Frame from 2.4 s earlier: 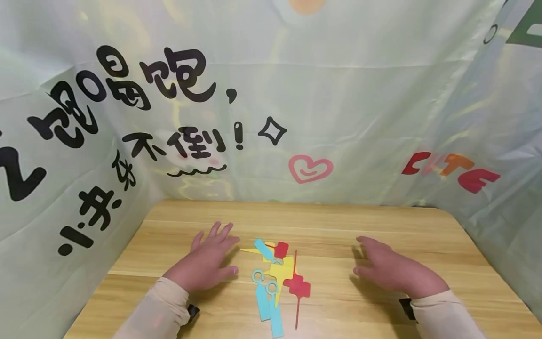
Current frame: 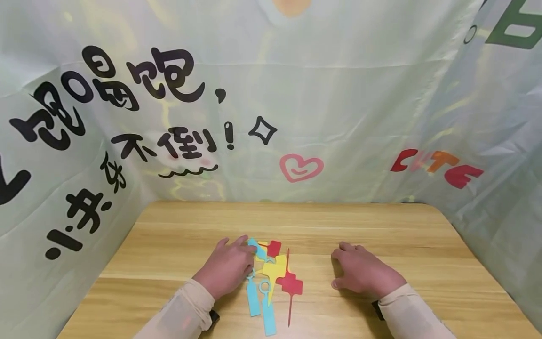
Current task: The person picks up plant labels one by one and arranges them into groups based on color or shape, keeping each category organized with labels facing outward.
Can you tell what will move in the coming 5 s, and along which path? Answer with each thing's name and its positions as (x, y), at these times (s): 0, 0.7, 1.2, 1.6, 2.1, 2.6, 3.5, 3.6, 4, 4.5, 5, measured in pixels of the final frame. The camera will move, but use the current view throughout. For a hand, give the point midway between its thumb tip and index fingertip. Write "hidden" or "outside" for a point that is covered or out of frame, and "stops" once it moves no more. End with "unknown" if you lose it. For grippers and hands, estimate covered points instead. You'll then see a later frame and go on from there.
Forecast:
blue ring-top plant label: (252, 295) (237, 276) (202, 272) (186, 273) (178, 269) (178, 269) (191, 255) stops
left hand: (254, 271) (236, 257) (207, 252) (202, 254) (196, 252) (195, 251) (200, 247) (207, 242) (256, 252) (265, 257) (255, 254)

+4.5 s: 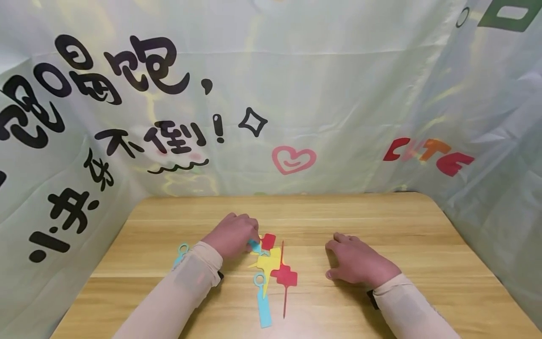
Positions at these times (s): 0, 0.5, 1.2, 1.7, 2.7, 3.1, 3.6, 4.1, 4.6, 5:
blue ring-top plant label: (256, 248) (249, 246) (215, 236) (185, 238) (196, 257) (193, 267) stops
left hand: (259, 251) (249, 249) (213, 245) (183, 250) (199, 258) (196, 265) (193, 267) (191, 267) unknown
right hand: (332, 263) (331, 263) (330, 262) (330, 262) (330, 263) (330, 263) (330, 262) (328, 263) (276, 279) (265, 281)

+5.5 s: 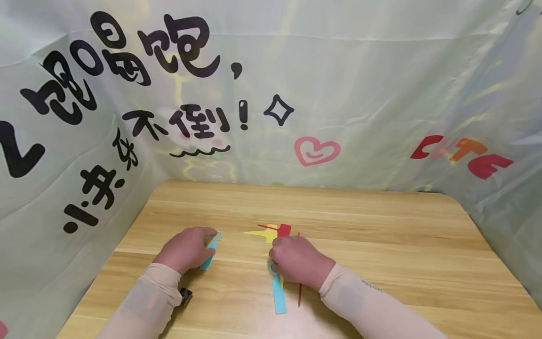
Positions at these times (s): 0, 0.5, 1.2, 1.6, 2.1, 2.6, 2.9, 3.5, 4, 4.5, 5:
blue ring-top plant label: (279, 292) (277, 294) (258, 278) (239, 260) (228, 258) stops
right hand: (281, 268) (279, 264) (269, 250) (244, 236) (234, 235) (233, 236) (234, 237) (237, 235) (275, 233) (300, 249) (295, 255)

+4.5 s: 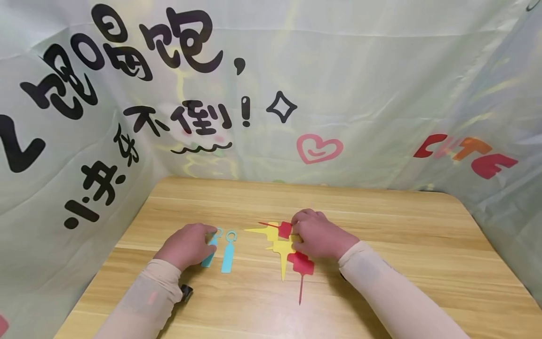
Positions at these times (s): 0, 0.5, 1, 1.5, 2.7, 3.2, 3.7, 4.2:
yellow T-shaped plant label: (284, 251) (284, 251) (282, 253) (281, 254) (328, 241) (344, 243) (349, 243) (349, 243)
right hand: (301, 247) (296, 253) (298, 255) (296, 257) (340, 243) (355, 246) (359, 245) (360, 245)

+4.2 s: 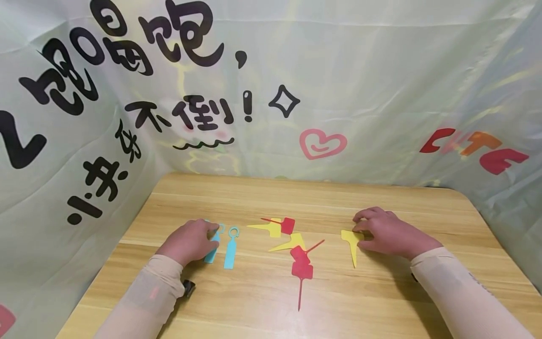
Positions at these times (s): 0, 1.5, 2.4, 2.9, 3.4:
yellow T-shaped plant label: (293, 242) (288, 244) (282, 247) (279, 248) (276, 246)
right hand: (364, 242) (291, 249) (289, 249) (287, 250) (285, 247)

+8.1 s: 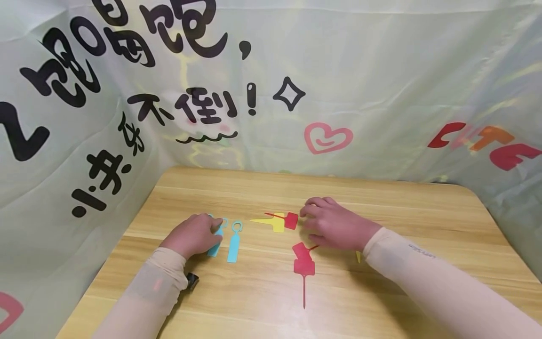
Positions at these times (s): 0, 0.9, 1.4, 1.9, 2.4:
right hand: (313, 237) (278, 228) stops

